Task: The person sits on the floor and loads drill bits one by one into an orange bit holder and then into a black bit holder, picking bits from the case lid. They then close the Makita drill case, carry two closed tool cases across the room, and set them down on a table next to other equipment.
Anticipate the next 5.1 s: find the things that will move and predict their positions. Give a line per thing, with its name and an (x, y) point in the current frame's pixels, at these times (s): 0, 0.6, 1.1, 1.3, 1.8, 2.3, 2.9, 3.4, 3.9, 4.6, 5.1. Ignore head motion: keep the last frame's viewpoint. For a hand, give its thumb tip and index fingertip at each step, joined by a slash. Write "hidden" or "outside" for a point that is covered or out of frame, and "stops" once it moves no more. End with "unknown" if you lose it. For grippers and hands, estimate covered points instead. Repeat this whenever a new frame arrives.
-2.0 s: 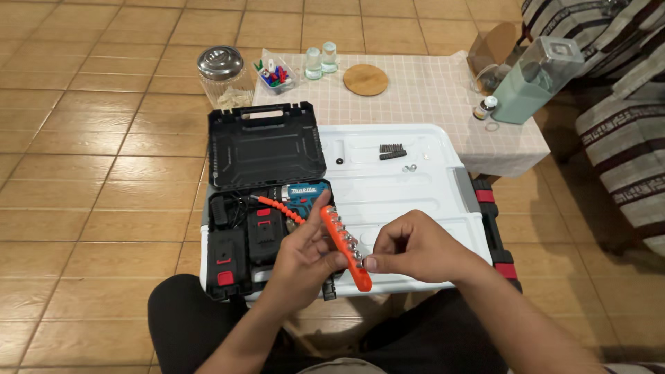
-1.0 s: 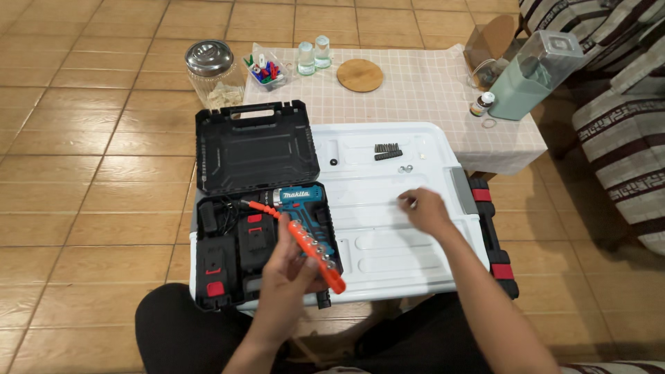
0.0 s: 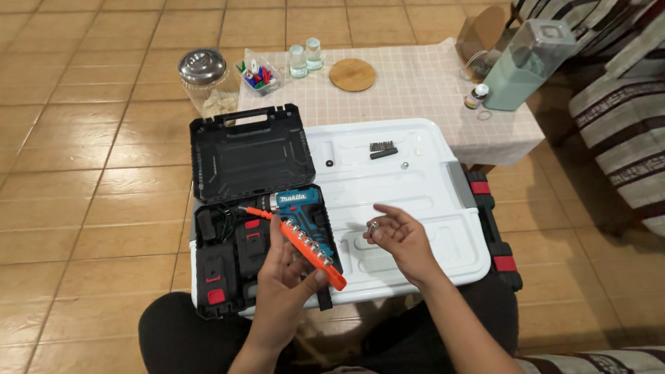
orange socket holder: (313, 253) (309, 265) (311, 268) (312, 267) (312, 271) (310, 269) (311, 271) (314, 275) (334, 286) (308, 248) (301, 244)
chrome socket: (373, 225) (381, 236) (395, 247) (393, 275) (397, 261) (385, 259) (341, 287) (343, 291) (358, 308) hidden hidden
left hand: (325, 271)/(278, 220) (322, 286)/(274, 226) (325, 286)/(274, 228) (325, 287)/(276, 228) (326, 293)/(275, 229) (322, 292)/(274, 228) (330, 297)/(268, 227) (326, 300)/(271, 230) (342, 306)/(305, 228) (325, 271)/(277, 212) (317, 262)/(264, 215)
right hand: (374, 233)/(373, 209) (384, 250)/(393, 212) (400, 254)/(401, 227) (401, 277)/(427, 243) (410, 271)/(403, 255) (396, 263)/(387, 250) (349, 294)/(345, 281) (357, 293)/(348, 282) (366, 301)/(363, 303) (370, 217)/(365, 214) (396, 166)/(398, 159)

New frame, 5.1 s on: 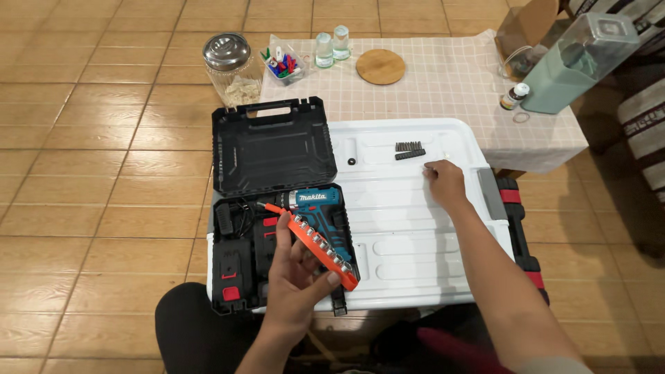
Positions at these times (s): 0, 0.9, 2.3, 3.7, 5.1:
orange socket holder: (321, 251) (314, 271) (314, 274) (338, 270) (308, 236)
chrome socket: (427, 171) (430, 305) (418, 304) (371, 314) (333, 247)
left hand: (337, 273)/(284, 216) (333, 311)/(276, 235) (331, 311)/(278, 237) (348, 302)/(314, 246) (269, 249)/(268, 235)
right hand: (423, 171)/(425, 163) (428, 296)/(457, 259) (429, 292)/(415, 280) (379, 313)/(364, 306) (338, 255)/(334, 234)

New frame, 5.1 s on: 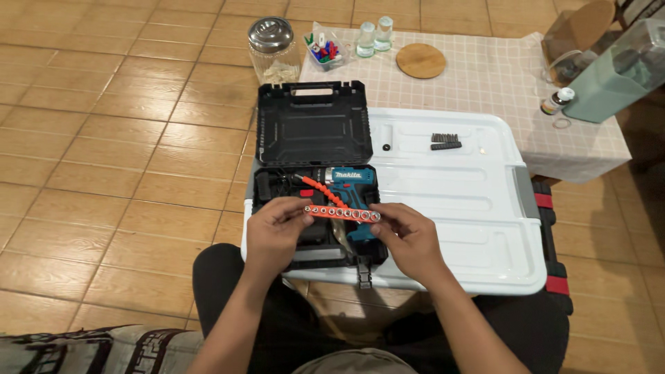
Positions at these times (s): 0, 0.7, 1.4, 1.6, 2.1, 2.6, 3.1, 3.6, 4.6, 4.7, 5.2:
black bit holder: (446, 145) (446, 145) (446, 145) (446, 145) (446, 145) (446, 145) (446, 143) (442, 200) (415, 228) (415, 220) (418, 216)
left hand: (310, 217)/(310, 204) (330, 206)/(337, 191) (330, 224)/(333, 208) (324, 230)/(325, 216) (359, 255)/(361, 241) (418, 188)/(415, 180) (439, 148)/(431, 153) (425, 203)/(424, 194) (404, 231)/(400, 215) (405, 222)/(401, 207) (410, 222)/(407, 211)
right hand: (375, 229)/(372, 209) (358, 242)/(364, 233) (343, 241)/(340, 237) (344, 243)/(339, 235) (425, 196)/(430, 187) (463, 147)/(465, 144) (454, 144)/(460, 146) (452, 211)/(453, 204) (460, 203)/(458, 192) (460, 165)/(460, 154) (435, 137)/(434, 129)

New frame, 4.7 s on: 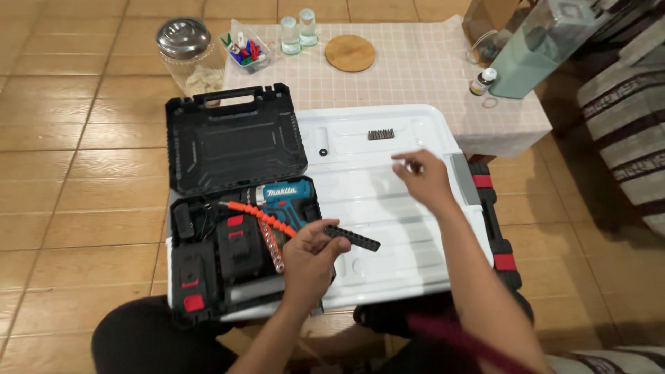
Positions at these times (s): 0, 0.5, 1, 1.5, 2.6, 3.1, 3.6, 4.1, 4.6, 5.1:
black bit holder: (352, 238) (358, 228) (360, 238) (366, 271) (371, 323) (355, 353) (354, 351) (351, 372) (351, 373) outside
small screwdriver bit: hidden (369, 131) (365, 133) (358, 253) (350, 292) (362, 287) (361, 306) (359, 339) (359, 351) hidden
left hand: (344, 241)/(338, 224) (352, 237)/(347, 224) (354, 243)/(349, 222) (351, 271)/(354, 261) (354, 303)/(358, 296) (356, 319)/(357, 295) (348, 320)/(360, 307) (341, 343)/(344, 331) (345, 337)/(346, 333) (359, 372)/(349, 365)
right hand: (395, 168)/(394, 157) (371, 138)/(369, 129) (367, 134)/(369, 131) (368, 252)/(368, 246) (359, 290)/(359, 282) (380, 291)/(370, 293) (373, 304)/(366, 307) (374, 343)/(373, 340) (369, 354)/(370, 355) (389, 349)/(369, 352)

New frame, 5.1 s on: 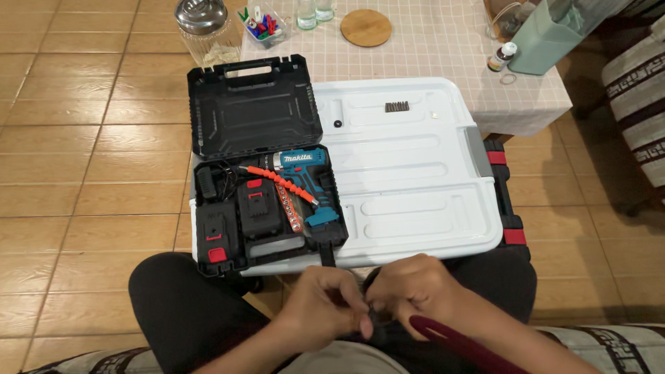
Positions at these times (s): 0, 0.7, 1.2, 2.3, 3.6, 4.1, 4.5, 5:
black bit holder: (376, 327) (357, 252) (355, 253) (365, 325) (369, 256) (355, 262) (355, 294) (367, 307)
small screwdriver bit: hidden hidden hidden (366, 299) (350, 237) (349, 246) (361, 277) hidden
left hand: (369, 319)/(360, 314) (340, 244)/(339, 226) (332, 248)/(332, 227) (356, 298)/(362, 296) (345, 248)/(347, 233) (339, 254)/(343, 239) (345, 274)/(346, 267) (357, 288)/(356, 288)
right hand: (397, 297)/(379, 299) (363, 276)/(367, 245) (367, 274)/(364, 248) (377, 304)/(376, 303) (387, 248)/(357, 261) (366, 272)/(360, 255) (368, 279)/(366, 279) (369, 285)/(374, 289)

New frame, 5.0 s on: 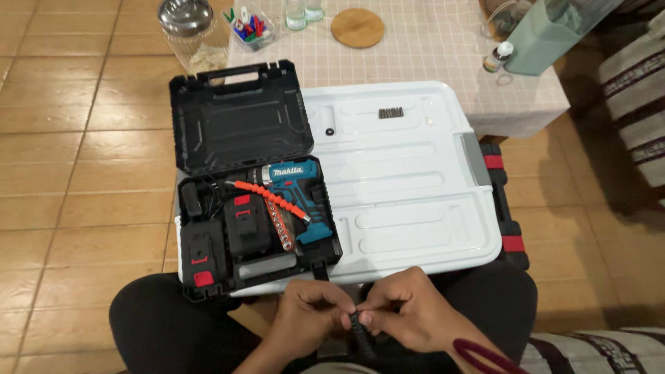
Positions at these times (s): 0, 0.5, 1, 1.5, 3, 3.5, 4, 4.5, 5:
black bit holder: (361, 333) (324, 264) (327, 265) (331, 269) (343, 345) (340, 346) (340, 348) outside outside
small screwdriver bit: hidden hidden (387, 109) (397, 147) (339, 313) (337, 317) (342, 325) (343, 354) (343, 356)
left hand: (350, 312)/(349, 312) (304, 248)/(308, 242) (308, 252)/(310, 244) (320, 264)/(315, 242) (326, 330)/(328, 309) (323, 326)/(329, 316) (320, 331)/(327, 317) (322, 344)/(335, 344) (323, 351)/(332, 353)
right hand: (362, 315)/(367, 319) (389, 128)/(386, 117) (385, 117)/(385, 113) (403, 149)/(422, 116) (349, 317)/(347, 310) (343, 318)/(344, 316) (352, 338)/(345, 334) (356, 361)/(363, 365) (349, 368)/outside

